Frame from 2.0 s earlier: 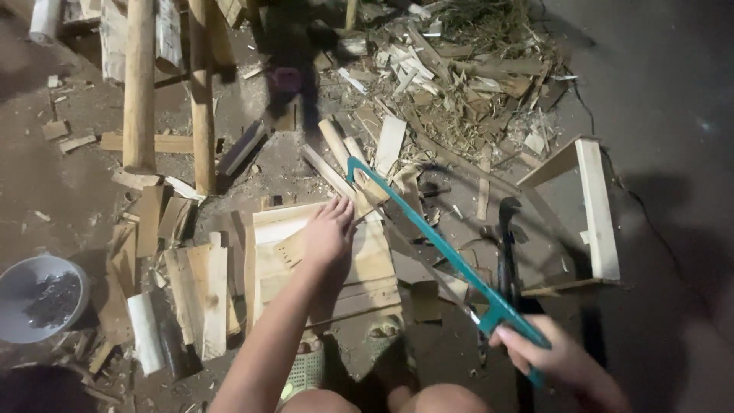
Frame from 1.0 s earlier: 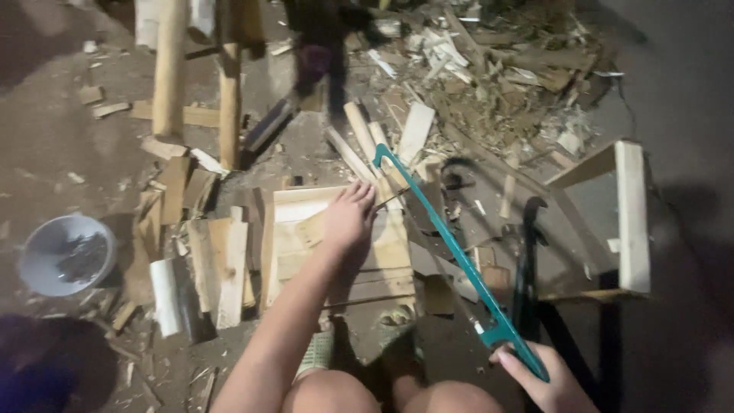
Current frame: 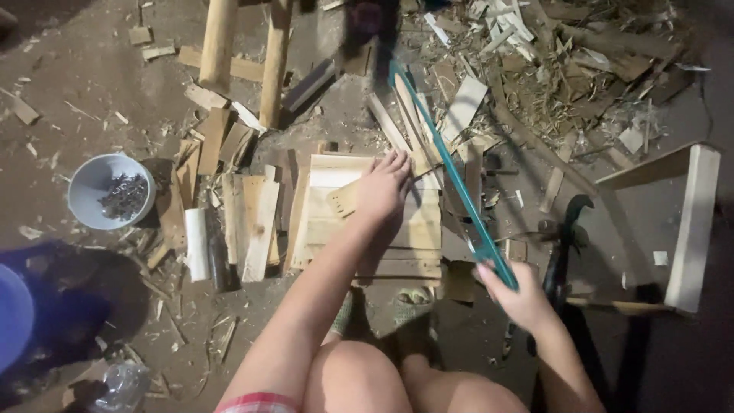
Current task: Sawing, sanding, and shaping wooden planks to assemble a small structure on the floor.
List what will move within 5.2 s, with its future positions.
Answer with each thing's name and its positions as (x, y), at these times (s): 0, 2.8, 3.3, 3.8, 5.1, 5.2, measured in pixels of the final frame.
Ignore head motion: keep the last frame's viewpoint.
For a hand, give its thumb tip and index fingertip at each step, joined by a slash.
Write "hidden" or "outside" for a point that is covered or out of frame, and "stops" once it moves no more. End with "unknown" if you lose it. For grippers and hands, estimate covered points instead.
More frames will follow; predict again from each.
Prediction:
teal hacksaw: (450, 178) (456, 168) (466, 177) (461, 169) (437, 124) (444, 140)
thin pale plank with nail holes: (384, 181) (403, 198) (403, 198) (389, 179) stops
right hand: (477, 270)/(488, 300) (470, 259)/(469, 264) (482, 268)/(479, 271) (481, 236)/(482, 266) (461, 210)/(462, 226) (461, 222)/(462, 238)

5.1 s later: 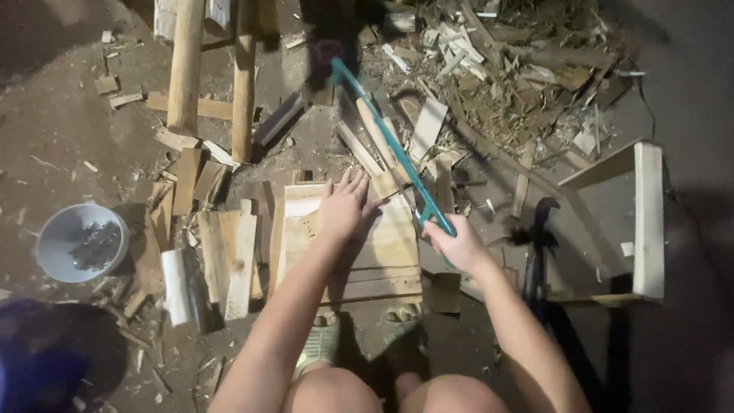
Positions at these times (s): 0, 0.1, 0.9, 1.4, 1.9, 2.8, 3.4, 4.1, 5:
teal hacksaw: (392, 149) (402, 163) (442, 208) (425, 174) (390, 149) (453, 220) (399, 153) (412, 173) (402, 155)
right hand: (426, 228)/(429, 245) (428, 240)/(431, 256) (484, 273)/(486, 295) (456, 211)/(453, 238) (422, 211)/(424, 229) (509, 296)/(495, 314) (432, 205)/(428, 227) (444, 262)/(448, 285) (429, 217)/(428, 234)

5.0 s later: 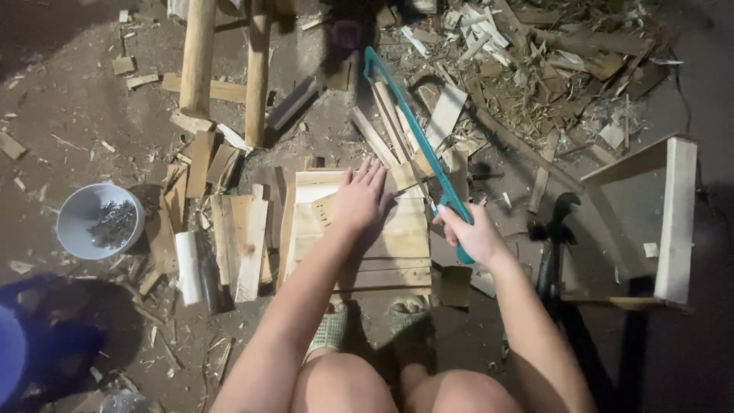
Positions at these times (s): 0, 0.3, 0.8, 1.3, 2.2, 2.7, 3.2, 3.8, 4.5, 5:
teal hacksaw: (416, 143) (432, 154) (469, 207) (472, 194) (425, 137) (470, 215) (421, 133) (463, 201) (437, 162) (480, 209)
right hand: (441, 208)/(439, 226) (455, 233)/(450, 252) (514, 292)/(497, 307) (516, 244)/(501, 271) (452, 225)/(453, 244) (515, 304)/(503, 316) (455, 214)/(449, 227) (515, 274)/(518, 311) (469, 246)/(467, 271) (540, 291)/(522, 308)

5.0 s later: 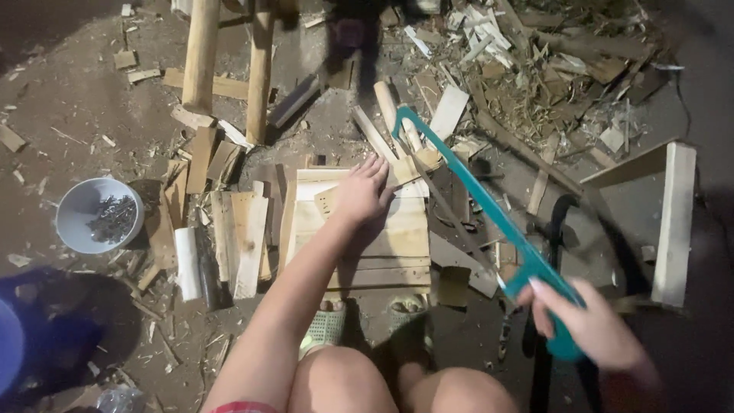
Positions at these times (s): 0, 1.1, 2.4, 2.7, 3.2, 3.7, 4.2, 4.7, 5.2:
teal hacksaw: (479, 209) (451, 193) (468, 152) (577, 159) (591, 237) (579, 249) (543, 258) (552, 260) (400, 255)
thin pale plank with nail holes: (374, 182) (376, 185) (376, 193) (367, 170) (344, 174) (342, 179) (329, 167) (364, 201) (394, 200)
left hand: (394, 188)/(385, 161) (404, 188)/(395, 162) (398, 201)/(392, 172) (360, 179)/(352, 177) (341, 174)/(328, 175) (331, 181)/(322, 178) (313, 171)/(311, 167) (351, 200)/(350, 195) (389, 202)/(392, 182)
right hand: (538, 290)/(521, 307) (492, 332)/(486, 340) (456, 254)/(448, 270) (507, 296)/(500, 299) (509, 330)/(503, 333) (505, 331)/(508, 332) (497, 349)/(517, 353) (512, 350)/(527, 354) (495, 326)/(507, 316)

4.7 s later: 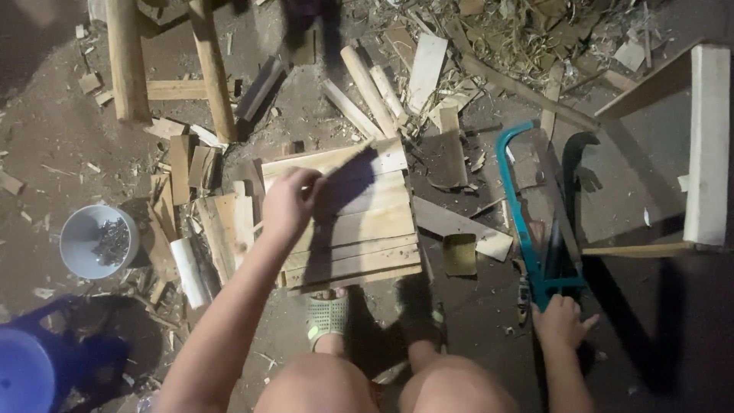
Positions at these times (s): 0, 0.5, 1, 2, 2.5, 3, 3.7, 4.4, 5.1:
teal hacksaw: (530, 218) (341, 255) stops
thin pale plank with nail holes: (327, 184) (358, 176) (396, 178) (294, 205) stops
sandpaper piece: (460, 255) (460, 255) (469, 267) (396, 242) (357, 228) (365, 238) (339, 254) stops
short white half-round wood piece: (189, 272) (189, 272) (189, 272) (166, 299) (180, 274) (179, 265) (188, 272) stops
wide brown wooden plank: (226, 224) (226, 224) (226, 224) (226, 224) (226, 224) (226, 224) (226, 224) (226, 224) (218, 237)
left hand: (319, 183)/(319, 178) (363, 178)/(362, 155) (404, 180)/(385, 170) (139, 338)/(159, 328) (163, 323)/(172, 320) (176, 300)/(162, 299) (214, 272)/(200, 267) (227, 258)/(211, 262) (203, 260)/(200, 251)
right hand: (535, 307)/(552, 308) (513, 285)/(524, 272) (462, 290)/(471, 268) unknown

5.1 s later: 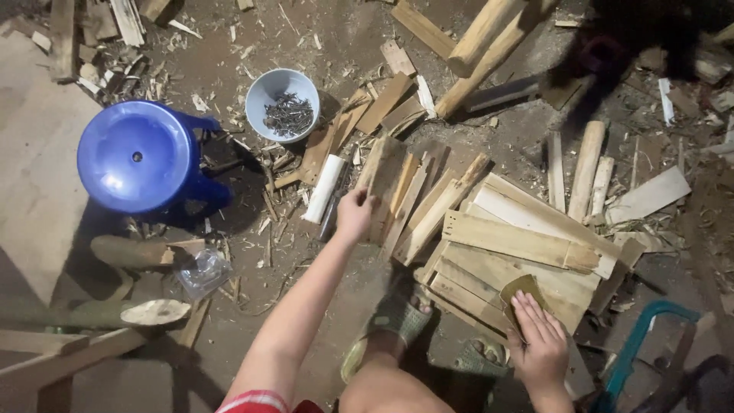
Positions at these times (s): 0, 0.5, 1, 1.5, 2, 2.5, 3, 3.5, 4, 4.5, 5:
sandpaper piece: (523, 301) (518, 294) (523, 289) (527, 293) (644, 281) (602, 238) (601, 244) (608, 235) (612, 238) (589, 231) (574, 238)
wide brown wooden plank: (387, 189) (408, 177) (506, 198) (534, 213) (609, 261) (623, 274) (617, 266) (623, 265) (628, 257) (624, 237) (629, 239)
left hand: (370, 199)/(368, 188) (406, 205)/(405, 178) (483, 221)/(477, 185) (488, 202)/(481, 180) (526, 265)/(536, 254) (536, 274)/(547, 256) (543, 274)/(553, 255) (574, 265)/(564, 252) (576, 261)/(574, 252) (574, 227)/(584, 177) (578, 245)/(581, 162)
right hand: (507, 324)/(513, 300) (502, 319)/(509, 295) (506, 314)/(515, 290) (508, 313)/(516, 289) (646, 298)/(629, 283) (592, 276)/(575, 243) (582, 284)/(584, 240) (600, 257)/(601, 228) (603, 252)/(592, 235) (588, 239)/(579, 212) (562, 244)/(562, 222)

